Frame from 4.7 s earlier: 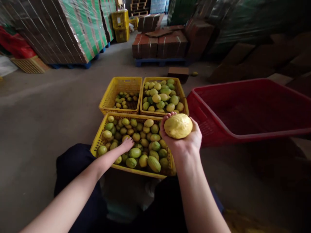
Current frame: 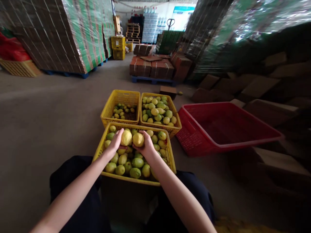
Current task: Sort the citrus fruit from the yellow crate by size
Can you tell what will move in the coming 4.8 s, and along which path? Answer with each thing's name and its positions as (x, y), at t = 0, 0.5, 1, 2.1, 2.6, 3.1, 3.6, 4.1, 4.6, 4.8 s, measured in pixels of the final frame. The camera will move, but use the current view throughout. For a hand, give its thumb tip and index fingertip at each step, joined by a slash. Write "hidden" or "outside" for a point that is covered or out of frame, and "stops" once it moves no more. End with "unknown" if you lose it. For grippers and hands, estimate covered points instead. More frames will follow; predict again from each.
large bumpy yellow lemon: (138, 139) (154, 131) hidden (136, 132) (132, 131) (131, 131) (130, 136) (133, 135) (148, 132) (146, 135)
round yellow lemon: (126, 137) (126, 122) (119, 127) (106, 130) (109, 129) (115, 132) (113, 139) (119, 130) (124, 131) (124, 133)
left hand: (124, 129)/(125, 129) (119, 117)/(129, 116) (113, 124)/(117, 121) (100, 126)/(105, 123) (103, 125)/(109, 122) (109, 123)/(115, 123) (107, 127)/(119, 131) (113, 126)/(120, 124) (121, 121)/(125, 120) (123, 121)/(125, 122)
right hand: (139, 131)/(138, 133) (157, 123)/(152, 123) unknown

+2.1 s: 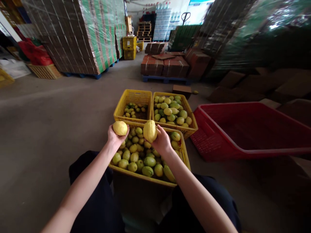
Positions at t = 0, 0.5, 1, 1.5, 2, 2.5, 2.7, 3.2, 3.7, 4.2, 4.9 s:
large bumpy yellow lemon: (150, 131) (147, 129) (146, 130) (147, 135) (148, 134) (163, 132) (161, 134) (164, 131) (168, 133) (170, 133) (158, 135)
round yellow lemon: (120, 128) (124, 127) (129, 131) (130, 137) (133, 129) (139, 130) (139, 131) (139, 132) (141, 128) (131, 136) (126, 131)
left hand: (114, 124)/(119, 121) (118, 123)/(123, 121) (124, 122)/(130, 122) (125, 125)/(135, 129) (127, 125)/(134, 123) (136, 120)/(139, 118) (138, 120)/(140, 121) (137, 120)/(139, 123) (138, 119)/(143, 118) (130, 127)/(136, 126) (121, 127)/(128, 124)
right hand: (155, 125)/(150, 125) (150, 132)/(149, 123) (144, 135)/(149, 125) (141, 142)/(147, 127) (151, 128)/(152, 128) (168, 123)/(158, 122) (168, 124)/(156, 124) (169, 123)/(159, 121) (171, 123)/(163, 123) (174, 123)/(165, 122) (160, 126)/(155, 126)

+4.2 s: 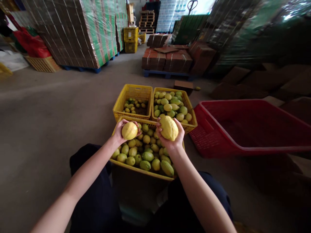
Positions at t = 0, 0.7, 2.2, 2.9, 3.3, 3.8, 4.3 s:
large bumpy yellow lemon: (169, 128) (156, 131) (159, 126) (156, 136) (155, 127) (159, 127) (158, 128)
round yellow lemon: (129, 131) (126, 126) (139, 122) (138, 131) (138, 123) (140, 121) (138, 124)
left hand: (128, 122)/(134, 121) (120, 122)/(127, 120) (130, 118)/(135, 115) (135, 114)/(135, 120) (133, 115)/(136, 111) (134, 115)/(138, 110) (133, 116)/(136, 112)
right hand: (173, 118)/(164, 117) (159, 122)/(154, 122) (164, 120)/(160, 119) (160, 123)/(160, 126) (162, 122)/(158, 119) (163, 121)/(162, 119) (165, 120)/(159, 114)

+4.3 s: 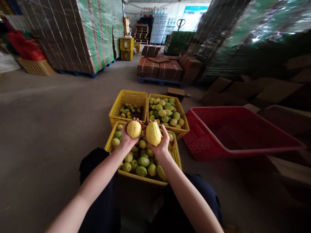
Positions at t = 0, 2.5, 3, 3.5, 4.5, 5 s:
large bumpy yellow lemon: (154, 133) (176, 116) (174, 116) stops
round yellow lemon: (134, 129) (125, 107) stops
green-striped yellow lemon: (171, 137) (171, 137) (171, 137) (169, 136) (176, 140) (168, 141)
left hand: (130, 122)/(133, 118) (123, 143)/(124, 140) (125, 140)/(125, 139) (120, 143)/(118, 143) (136, 136)/(137, 132) (140, 126)/(140, 129)
right hand: (160, 125)/(155, 119) (175, 111)/(177, 110) (168, 121)/(174, 115) (163, 139)/(161, 134) (178, 132)/(177, 131) (169, 134)/(166, 133)

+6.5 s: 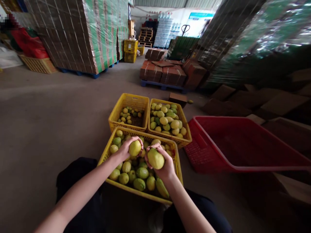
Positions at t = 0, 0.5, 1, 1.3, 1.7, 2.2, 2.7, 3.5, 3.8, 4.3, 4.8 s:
green-striped yellow lemon: (155, 159) (154, 154) (150, 143) (151, 144) (152, 143) (151, 144) (151, 144) (150, 149) (149, 147) (150, 152) (151, 158)
small yellow-green lemon: (135, 148) (130, 144) (136, 137) (135, 139) (138, 141) (137, 142) (136, 142) (137, 147) (136, 142) (135, 144) (135, 149)
left hand: (139, 137)/(141, 145) (132, 134)/(135, 138) (133, 132)/(140, 135) (131, 133)/(139, 137) (133, 137)/(140, 140) (133, 136)/(144, 144) (132, 139)/(138, 131) (142, 152)/(142, 139) (139, 143)/(139, 136) (132, 137)/(138, 136) (136, 140)/(142, 142)
right hand: (156, 149)/(155, 148) (156, 144)/(153, 143) (154, 138)/(146, 139) (157, 138)/(144, 142) (158, 138)/(145, 143) (156, 138)/(143, 147) (154, 143)/(148, 142) (151, 146)/(149, 141) (152, 145)/(149, 141) (153, 143)/(149, 142) (152, 147)/(147, 150)

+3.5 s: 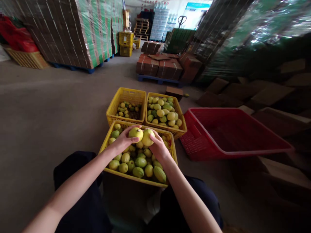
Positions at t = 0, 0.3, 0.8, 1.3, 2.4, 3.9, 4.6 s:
green-striped yellow lemon: (148, 137) (147, 135) (148, 140) (149, 145) (149, 138) (145, 138) (146, 140)
small yellow-green lemon: (136, 135) (135, 131) (133, 133) (134, 137) (132, 133) (130, 130) (130, 136)
left hand: (141, 139)/(140, 128) (137, 131)/(137, 126) (131, 127)/(137, 126) (135, 129)/(140, 131) (129, 128)/(135, 131) (127, 118)/(129, 122) (126, 128)/(130, 130)
right hand: (149, 134)/(147, 130) (150, 133)/(147, 130) (151, 131)/(147, 131) (150, 135)/(145, 138) (149, 132)/(150, 134) (138, 143)/(146, 130) (147, 133)/(147, 136)

